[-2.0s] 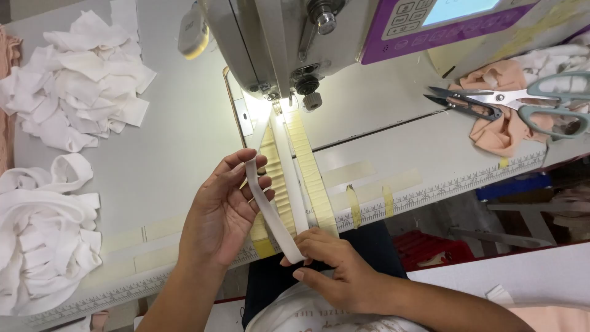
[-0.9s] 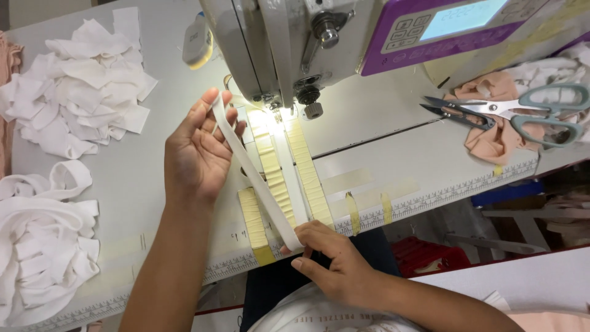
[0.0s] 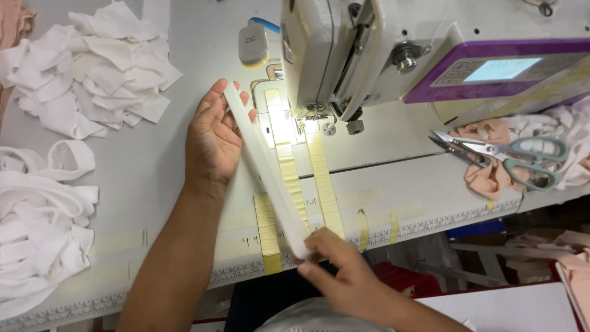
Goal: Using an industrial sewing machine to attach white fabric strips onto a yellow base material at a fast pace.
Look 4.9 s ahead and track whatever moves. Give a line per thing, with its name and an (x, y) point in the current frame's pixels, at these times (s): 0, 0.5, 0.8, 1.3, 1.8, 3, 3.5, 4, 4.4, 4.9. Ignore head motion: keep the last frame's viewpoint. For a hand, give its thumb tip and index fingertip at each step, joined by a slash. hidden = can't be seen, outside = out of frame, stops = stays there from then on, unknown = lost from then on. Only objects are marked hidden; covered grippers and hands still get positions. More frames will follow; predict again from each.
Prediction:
white fabric loop: (267, 175) (269, 157) (257, 165) (253, 149) (293, 137) (105, 204) stops
white fabric strip: hidden hidden hidden hidden hidden hidden hidden hidden (283, 221) (337, 222)
left hand: (219, 101)/(224, 82) (246, 112)/(247, 93) (244, 104)/(250, 92) (248, 114)/(236, 79) (250, 111)/(256, 77) outside (102, 71)/(99, 70) (139, 106)/(149, 125) (294, 227)/(285, 199) (320, 214)/(320, 207)
right hand: (300, 265)/(296, 259) (313, 262)/(307, 224) (335, 227)/(328, 202) (337, 233)/(329, 208) (328, 222)/(323, 203) (327, 225)/(320, 201) (325, 228)/(319, 209) (336, 227)/(329, 214) (304, 220)/(285, 224) (353, 224)/(353, 219)

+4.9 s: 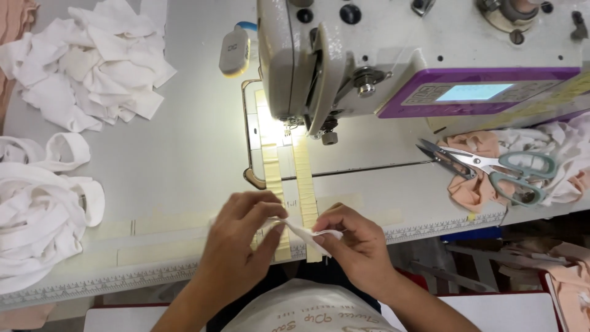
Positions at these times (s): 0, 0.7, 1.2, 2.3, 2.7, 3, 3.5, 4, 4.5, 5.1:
white fabric strip: (301, 231) (315, 269) (296, 269) (184, 197) stops
left hand: (282, 224)/(285, 216) (322, 265)/(313, 264) (299, 273)/(282, 280) (277, 131)/(271, 122) (281, 132)/(267, 137) (297, 133)/(272, 136) (283, 128)/(266, 144) (277, 132)/(265, 145) (278, 131)/(265, 145) (281, 128)/(271, 128)
right hand: (316, 234)/(315, 230) (349, 232)/(330, 222) (323, 266)/(327, 265) (309, 255)/(307, 247) (308, 257)/(311, 257) (308, 259)/(310, 261) (322, 266)/(316, 263) (327, 266)/(320, 264) (329, 265)/(320, 261) (322, 263)/(315, 261)

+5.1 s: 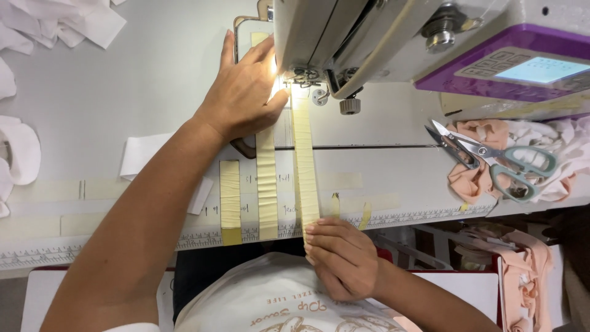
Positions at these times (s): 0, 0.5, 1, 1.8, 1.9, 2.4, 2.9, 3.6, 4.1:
smooth yellow guide strip: (305, 164) (313, 171) (306, 170) (307, 168) (307, 169) (307, 167) (308, 172) (307, 187) (304, 181)
left hand: (279, 88)/(265, 86) (268, 93)/(252, 107) (300, 101)/(267, 89) (299, 100)/(270, 88) (301, 101)/(270, 85) (300, 100)/(271, 85) (302, 102)/(272, 91) (285, 180)/(304, 164) (284, 181)/(304, 163)
right hand: (314, 253)/(305, 250) (326, 259)/(316, 255) (310, 253)/(304, 253) (310, 254)/(304, 252) (309, 255)/(305, 253) (308, 254)/(302, 253) (304, 259)/(300, 257) (305, 263)/(299, 253) (304, 257)/(297, 247)

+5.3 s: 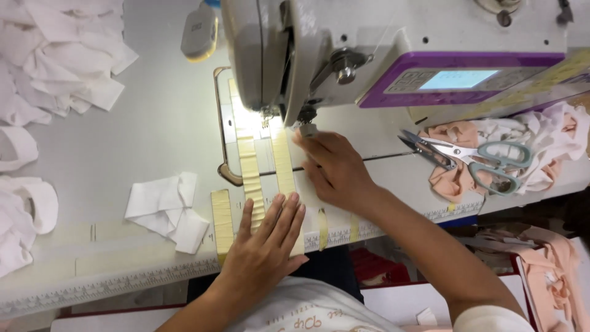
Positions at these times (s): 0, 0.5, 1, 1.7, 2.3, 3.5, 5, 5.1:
left hand: (309, 257)/(304, 208) (312, 253)/(304, 207) (308, 254)/(313, 230) (290, 254)/(288, 237) (290, 254)/(291, 257) (278, 273)/(283, 264) (308, 252)/(303, 215) (308, 248)/(298, 205)
right hand: (307, 159)/(295, 138) (293, 138)/(296, 144) (288, 132)/(300, 137) (288, 173)/(275, 159) (284, 170)/(271, 157) (304, 266)/(294, 236) (325, 256)/(315, 246) (306, 188)/(292, 165)

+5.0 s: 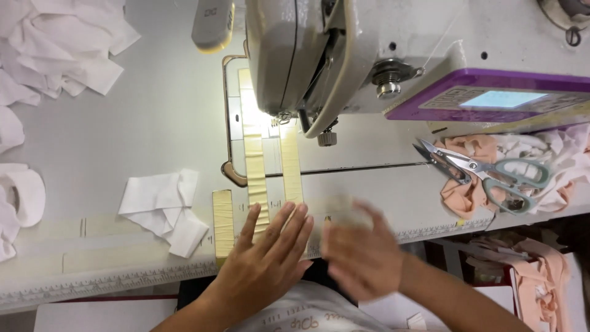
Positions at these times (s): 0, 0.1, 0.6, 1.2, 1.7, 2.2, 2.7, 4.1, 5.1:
smooth yellow guide strip: (292, 184) (292, 184) (290, 187) (293, 183) (294, 197) (294, 194) (292, 198) (298, 197) (290, 193)
left hand: (315, 260)/(312, 222) (315, 255)/(307, 210) (318, 258)/(308, 215) (315, 249)/(310, 222) (288, 251)/(284, 237) (271, 218)/(286, 195) (267, 227)/(288, 195) (263, 229)/(274, 213) (271, 234)/(290, 212)
right hand: (333, 267)/(323, 256) (318, 193)/(306, 169) (298, 169)/(287, 143) (304, 145)/(302, 141) (301, 158)/(288, 149) (297, 159)/(282, 148) (293, 159)/(281, 145) (297, 146)/(281, 132) (308, 191)/(293, 166)

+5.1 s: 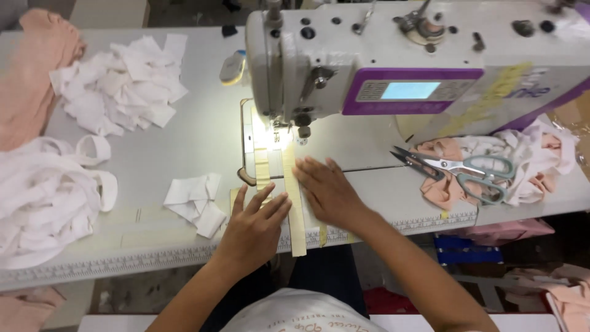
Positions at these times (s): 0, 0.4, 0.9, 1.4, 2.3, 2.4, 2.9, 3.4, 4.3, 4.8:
left hand: (275, 220)/(290, 202) (271, 181)/(289, 163) (249, 149)/(258, 142) (251, 122)/(250, 124) (259, 107)/(255, 98) (257, 107)/(256, 98) (250, 110)/(252, 107) (248, 120)/(247, 121) (246, 132)/(238, 141) (246, 132)/(242, 141)
right hand: (305, 190)/(292, 171) (307, 207)/(295, 188) (307, 209)/(301, 189) (271, 249)/(267, 225) (274, 230)/(271, 226) (275, 230)/(271, 226) (274, 229)/(272, 225) (275, 229)/(273, 226) (271, 237)/(267, 235) (281, 236)/(269, 230)

